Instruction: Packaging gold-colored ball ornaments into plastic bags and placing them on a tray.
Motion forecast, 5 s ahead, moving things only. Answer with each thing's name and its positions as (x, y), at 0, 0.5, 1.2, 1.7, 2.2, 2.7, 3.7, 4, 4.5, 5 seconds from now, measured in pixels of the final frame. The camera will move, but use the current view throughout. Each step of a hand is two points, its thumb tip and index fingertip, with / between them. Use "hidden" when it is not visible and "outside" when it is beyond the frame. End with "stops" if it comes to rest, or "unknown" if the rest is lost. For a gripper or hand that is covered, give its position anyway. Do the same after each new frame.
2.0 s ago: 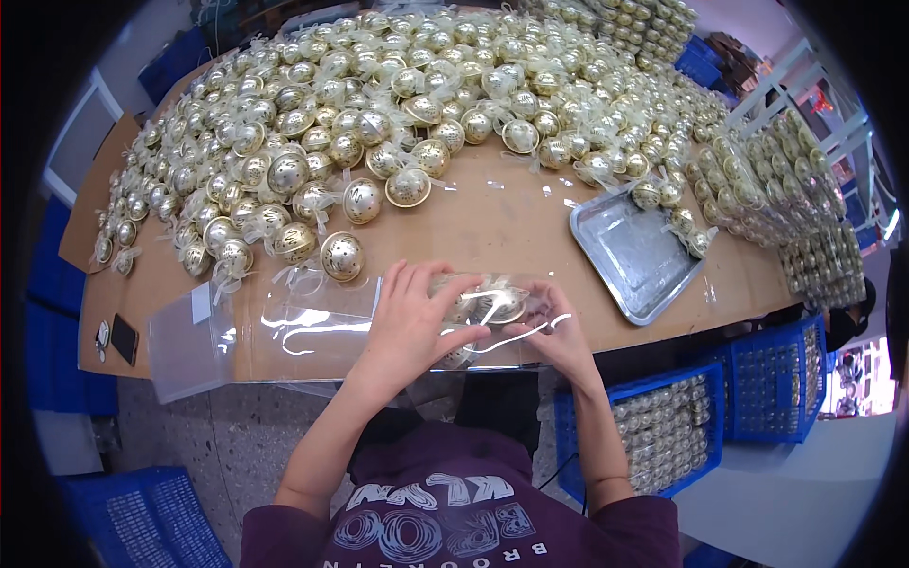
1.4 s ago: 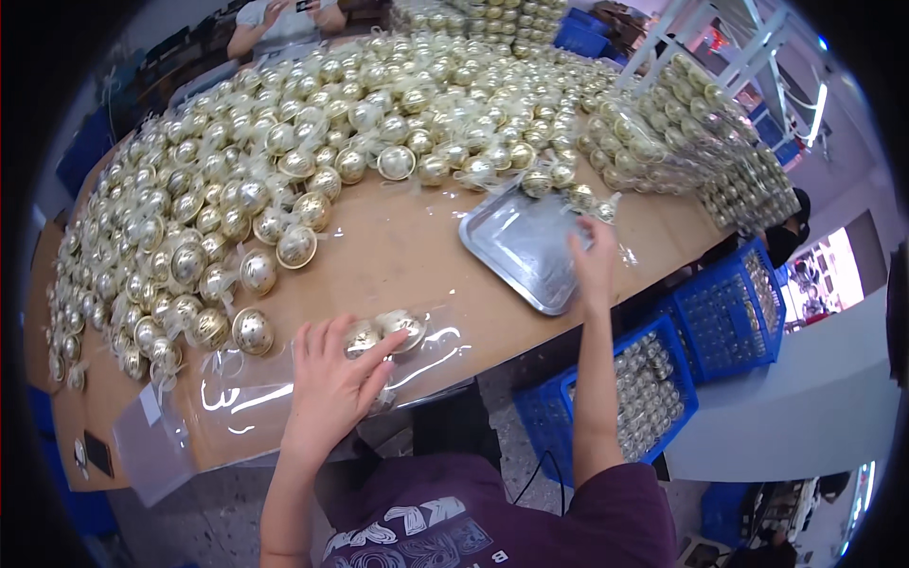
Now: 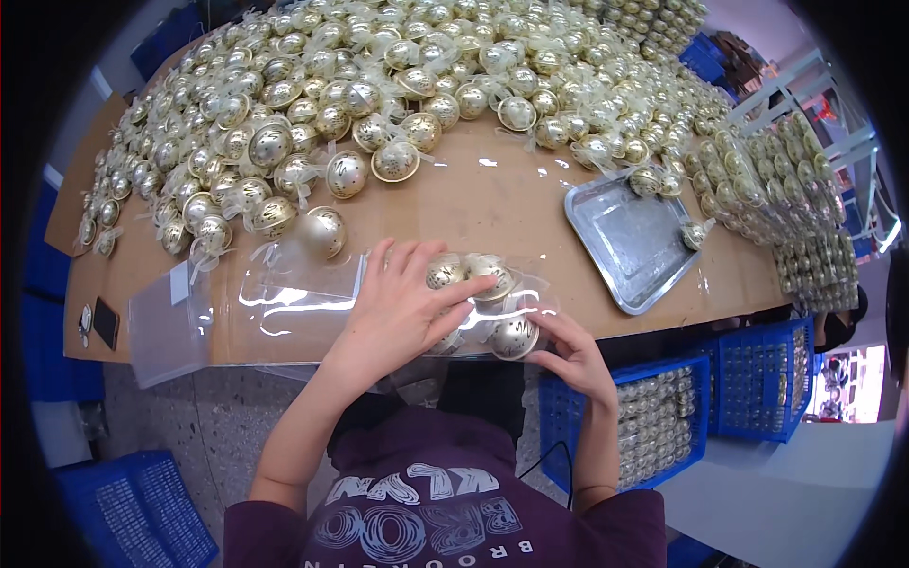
clear plastic box: (454, 304) (455, 298) (496, 274) (495, 280) (498, 283) (517, 270) (765, 167) (756, 142) hidden hidden
clear plastic box: (291, 305) (291, 305) (291, 305) (291, 305) (291, 305) (291, 305) (291, 305) (325, 315) (355, 322) (421, 358)
gold ball ornament: (487, 278) (489, 262) (470, 250) hidden hidden hidden hidden hidden hidden hidden
gold ball ornament: (513, 335) (501, 323) (533, 256) hidden hidden hidden hidden hidden hidden hidden
left hand: (465, 306)/(488, 278) (506, 343)/(540, 242) (470, 248)/(434, 231) (465, 238)/(412, 209) (474, 242)/(441, 168) (483, 230)/(477, 202) (353, 402)/(364, 330) (326, 380)/(331, 350) (383, 383)/(398, 362) (427, 376)/(410, 313)
right hand: (527, 360)/(525, 319) (563, 321)/(588, 275) (570, 260)/(583, 228) (516, 260)/(518, 232) (520, 242)/(537, 219) (521, 293)/(526, 251) (743, 164)/(758, 155) (681, 141)/(686, 148) (445, 309)/(450, 241) (450, 358)/(470, 313)

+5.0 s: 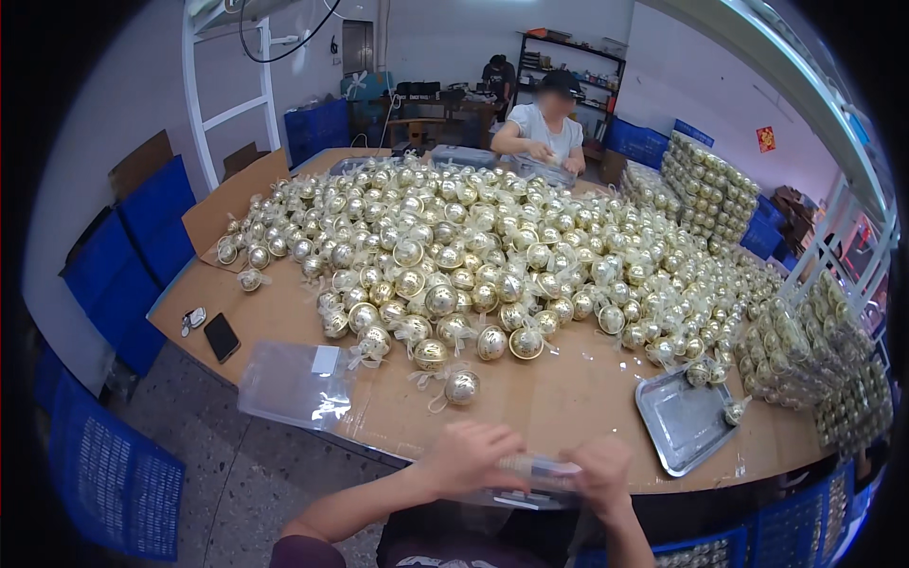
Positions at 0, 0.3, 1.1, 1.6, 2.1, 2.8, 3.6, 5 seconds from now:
clear plastic box: (525, 477) (573, 436) (556, 410) (578, 401) (571, 428) (557, 453) (565, 469) (483, 450)
left hand: (521, 494)/(523, 448) (558, 438)/(531, 429) (544, 434)/(545, 392) (579, 425)/(569, 389) (560, 408)/(538, 385) (555, 438)/(529, 428) (548, 461)/(542, 418) (430, 438)/(418, 408)
right hand: (540, 485)/(561, 457) (611, 431)/(620, 421) (618, 415)/(620, 368) (646, 409)/(626, 385) (629, 405)/(632, 386) (585, 448)/(588, 431) (592, 449)/(587, 441) (625, 309)/(620, 284)

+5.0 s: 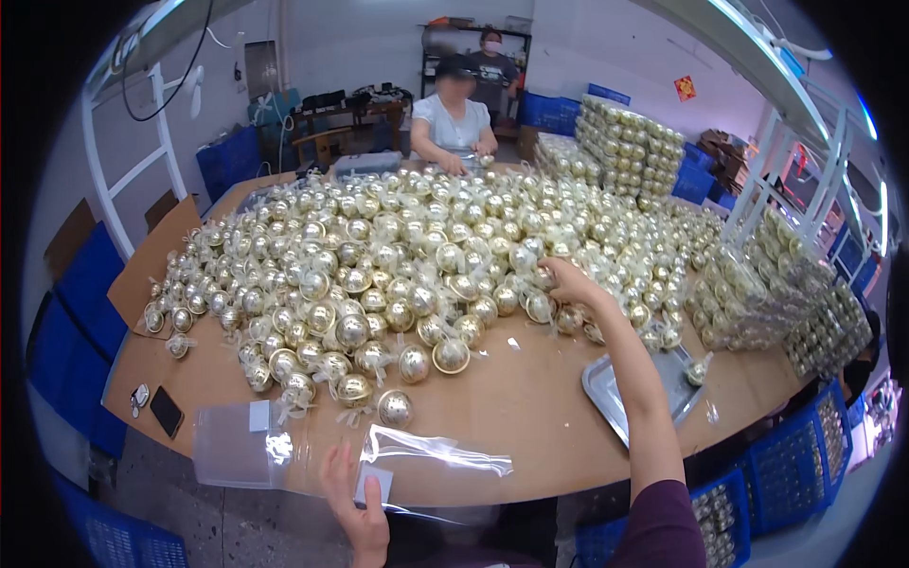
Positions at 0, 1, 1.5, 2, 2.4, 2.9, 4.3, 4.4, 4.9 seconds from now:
clear plastic box: (433, 471) (467, 477) (483, 479) (485, 470) (491, 469) (485, 469) stops
gold ball ornament: (543, 277) (584, 434) (484, 484) (436, 464) (441, 457) (438, 454) stops
gold ball ornament: (540, 307) (540, 307) (540, 307) (540, 307) (532, 304) (566, 418) (428, 482) stops
gold ball ornament: hidden (503, 298) (503, 298) (503, 298) (503, 298) (503, 298) (524, 359) (552, 386) (526, 478)
right hand: (554, 289)/(544, 264) (597, 439)/(573, 413) (493, 503)/(488, 461) (541, 439)/(522, 420) (533, 320)/(542, 287) (565, 440)/(566, 399) (526, 379)/(528, 341) (545, 411)/(555, 364) (531, 501)/(533, 460)

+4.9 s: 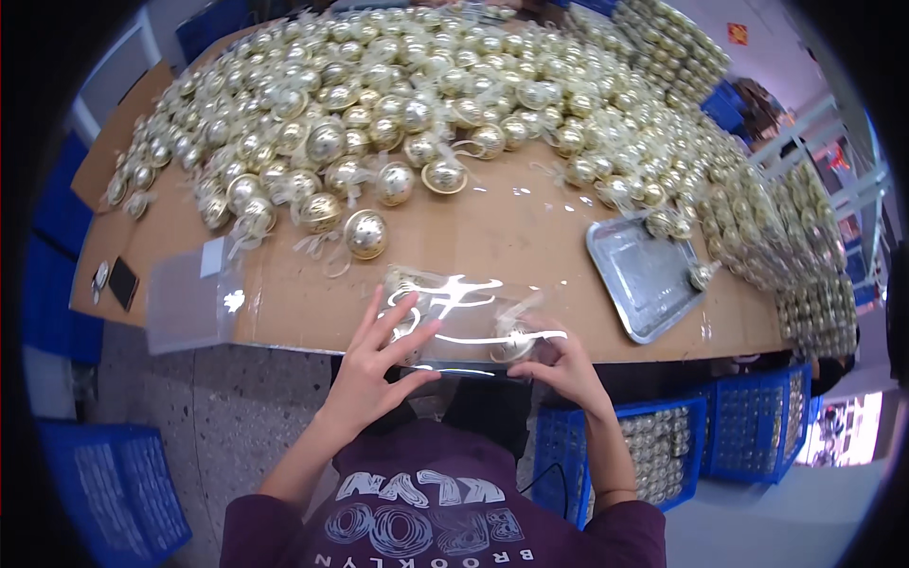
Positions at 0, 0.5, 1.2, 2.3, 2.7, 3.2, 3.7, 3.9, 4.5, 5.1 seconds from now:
clear plastic box: (462, 327) (451, 316) (465, 311) (471, 320) (469, 314) (474, 312) (460, 315) (459, 314) stops
gold ball ornament: (511, 341) (452, 302) hidden hidden hidden hidden hidden hidden hidden hidden
gold ball ornament: (445, 175) (445, 175) (448, 175) (446, 314) hidden hidden hidden hidden hidden hidden
gold ball ornament: (700, 277) (700, 277) (700, 277) (700, 277) (696, 266) (516, 311) (513, 281) (512, 280) (499, 286) (499, 291)
gold ball ornament: (659, 224) (659, 224) (659, 224) (659, 224) (659, 224) (659, 224) (664, 224) (662, 225) (507, 340) (485, 341)
left hand: (429, 376)/(435, 325) (443, 380)/(442, 330) (460, 321)/(464, 308) (466, 336)/(457, 288) (459, 333)/(448, 283) (469, 329)/(483, 286) (461, 329)/(480, 303) (462, 328)/(482, 302) (466, 321)/(485, 294) (468, 326)/(490, 298)
right hand: (511, 370)/(520, 321) (465, 334)/(464, 288) (450, 200)/(452, 162) (551, 318)/(545, 298) (676, 276)/(698, 262) (518, 339)/(524, 287) (653, 226)/(677, 216) (642, 235)/(664, 219) (530, 360)/(516, 313) (518, 337)/(505, 315)

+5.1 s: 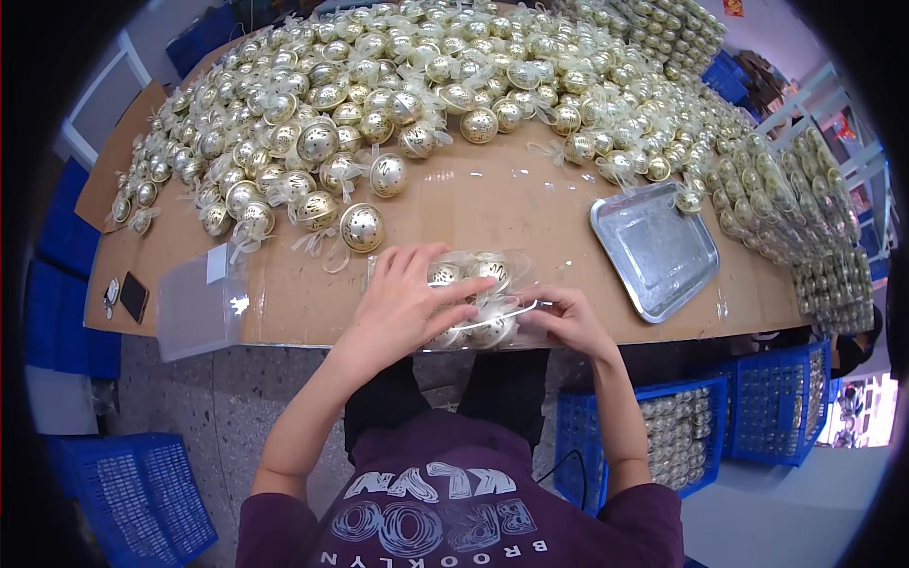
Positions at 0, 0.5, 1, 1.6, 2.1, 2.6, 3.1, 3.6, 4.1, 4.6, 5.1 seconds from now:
clear plastic box: (454, 300) (455, 287) (502, 283) (512, 290) (510, 290) (517, 295) (518, 299) (501, 297) (765, 127) (758, 169) hidden
clear plastic box: (199, 305) (199, 305) (199, 305) (199, 305) (199, 305) (199, 305) (199, 305) (199, 305) (199, 305) (206, 309) (305, 356)
gold ball ornament: (490, 273) (490, 251) (474, 271) hidden hidden hidden hidden hidden hidden hidden hidden
gold ball ornament: (487, 327) (505, 311) (546, 267) hidden hidden hidden hidden hidden hidden hidden hidden
left hand: (469, 312)/(490, 283) (522, 340)/(528, 228) (490, 288)/(465, 259) (483, 277)/(438, 266) (484, 284)/(443, 275) (487, 291)/(439, 235) (503, 282)/(499, 235) (500, 344)/(506, 313) (337, 241)/(324, 205) (221, 367)/(208, 338) (334, 411)/(330, 398)
right hand: (524, 322)/(509, 300) (557, 298)/(572, 258) (563, 295)/(564, 261) (545, 292)/(546, 261) (533, 297)/(537, 270) (538, 269)/(560, 237) (555, 261)/(545, 253) (520, 351)/(546, 297) (752, 162)/(782, 140) (753, 149)/(755, 131) (383, 296)/(343, 304)

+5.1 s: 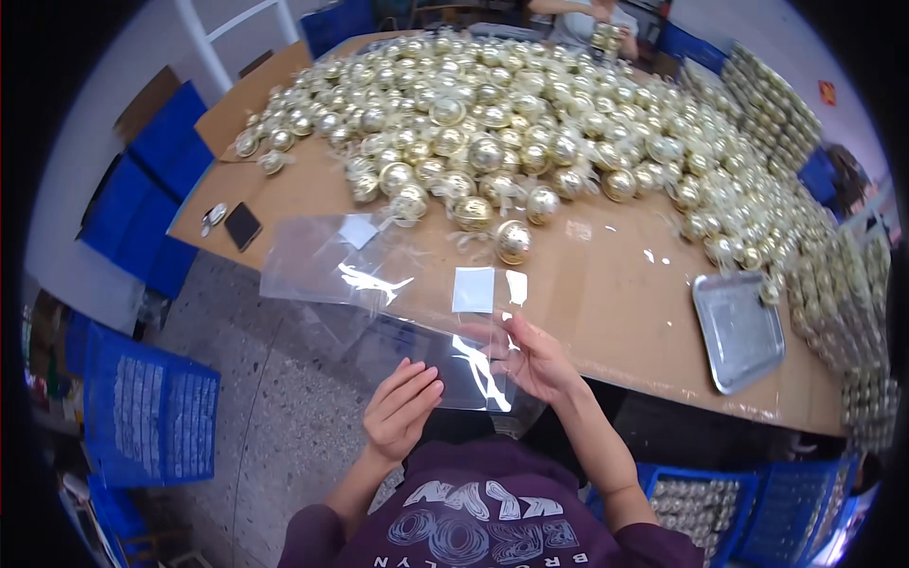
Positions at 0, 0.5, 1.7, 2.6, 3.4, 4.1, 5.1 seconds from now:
clear plastic box: (433, 338) (531, 390) (657, 274) (661, 289) (660, 293) (684, 288) (557, 312)
left hand: (438, 397)/(443, 383) (517, 445)/(549, 386) (610, 270)/(619, 226) (630, 265)/(607, 237) (634, 274)/(605, 243) (644, 294)/(665, 275) (493, 315)/(482, 269)
right hand: (518, 308)/(476, 306) (553, 380)/(576, 338) (691, 292)/(682, 259) (666, 295)/(674, 278) (662, 296)/(676, 281) (691, 287)/(694, 273) (645, 304)/(661, 267)

